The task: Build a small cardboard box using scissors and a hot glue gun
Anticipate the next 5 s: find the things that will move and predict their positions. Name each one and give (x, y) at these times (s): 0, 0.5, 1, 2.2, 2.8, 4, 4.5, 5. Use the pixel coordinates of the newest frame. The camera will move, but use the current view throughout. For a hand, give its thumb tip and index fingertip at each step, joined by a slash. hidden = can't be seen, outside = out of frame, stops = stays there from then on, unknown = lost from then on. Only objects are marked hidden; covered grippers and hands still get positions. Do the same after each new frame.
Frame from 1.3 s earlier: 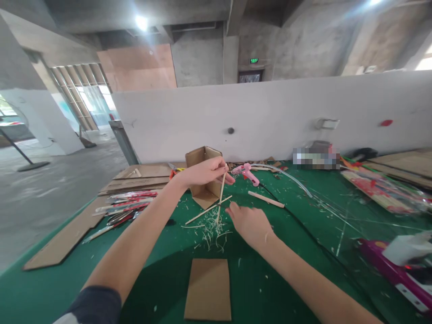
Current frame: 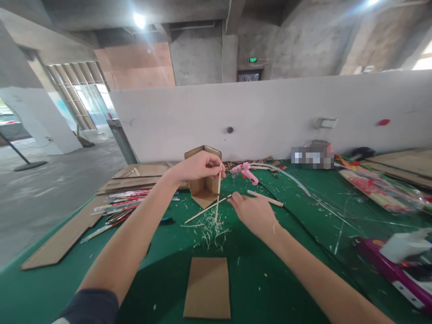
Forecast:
slim metal utility knife: (228, 198) (225, 218) (230, 197) (231, 197) (224, 218) (226, 209) (231, 201) (228, 210)

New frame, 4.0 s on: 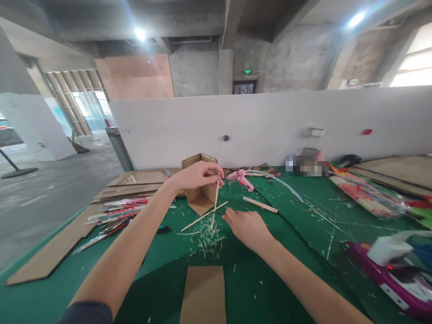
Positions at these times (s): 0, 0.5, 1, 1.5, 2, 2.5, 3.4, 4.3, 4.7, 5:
slim metal utility knife: (223, 216) (227, 208) (224, 217) (226, 206) (223, 216) (225, 206) (225, 205) (222, 221) stops

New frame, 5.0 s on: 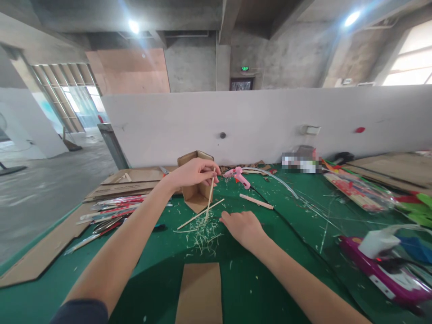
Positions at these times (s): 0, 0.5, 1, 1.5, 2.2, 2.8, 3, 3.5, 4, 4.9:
thin wooden stick: (210, 196) (210, 197) (209, 195) (210, 197) (213, 187) (214, 179) (214, 178) (215, 182) stops
slim metal utility knife: (219, 220) (217, 222) (215, 218) (217, 210) (219, 204) (220, 203) (220, 202) (220, 202) (218, 205) (215, 218)
left hand: (217, 175)/(219, 178) (217, 175)/(218, 178) (217, 176)/(218, 179) (219, 177)/(219, 180) (219, 170)/(219, 177) stops
right hand: (223, 214)/(228, 216) (222, 220)/(227, 221) (219, 217)/(225, 219) (220, 212)/(225, 214) (223, 205)/(224, 210) (224, 203)/(223, 206) (224, 201)/(222, 205) (223, 202)/(225, 207) (222, 206)/(224, 211) (219, 216)/(221, 220)

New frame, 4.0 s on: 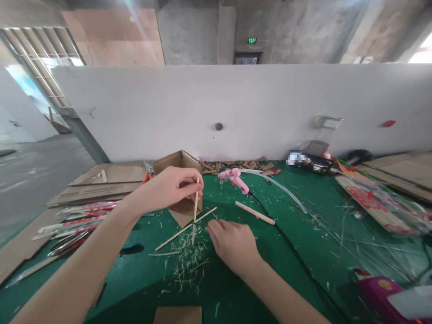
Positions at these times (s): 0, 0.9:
slim metal utility knife: (206, 228) (202, 244)
right hand: (211, 231)/(214, 236) (207, 242)/(210, 246)

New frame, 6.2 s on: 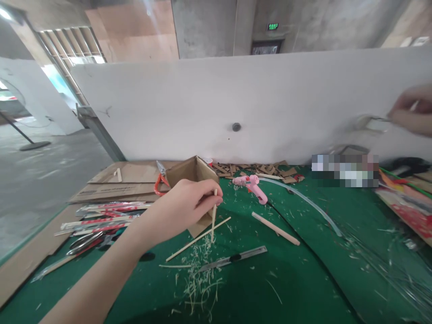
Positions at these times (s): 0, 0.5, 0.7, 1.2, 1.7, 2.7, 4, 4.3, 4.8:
thin wooden stick: (214, 217) (214, 224) (213, 224) (214, 221) (215, 226) stops
slim metal utility knife: (235, 258) (235, 258) (235, 258) (240, 245) (239, 231) (232, 238) (232, 238) (231, 242) (234, 238)

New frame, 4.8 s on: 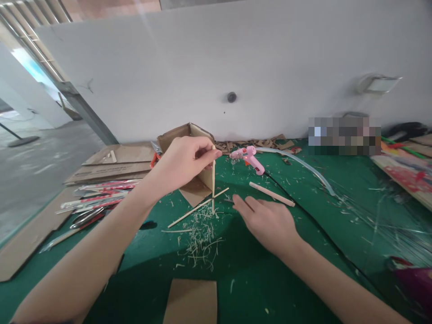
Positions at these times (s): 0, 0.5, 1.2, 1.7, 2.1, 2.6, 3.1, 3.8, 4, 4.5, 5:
slim metal utility knife: (232, 202) (232, 199) (234, 200) (232, 203) (230, 206) (230, 207) (235, 198) (233, 199) (229, 204) (229, 210) (233, 198)

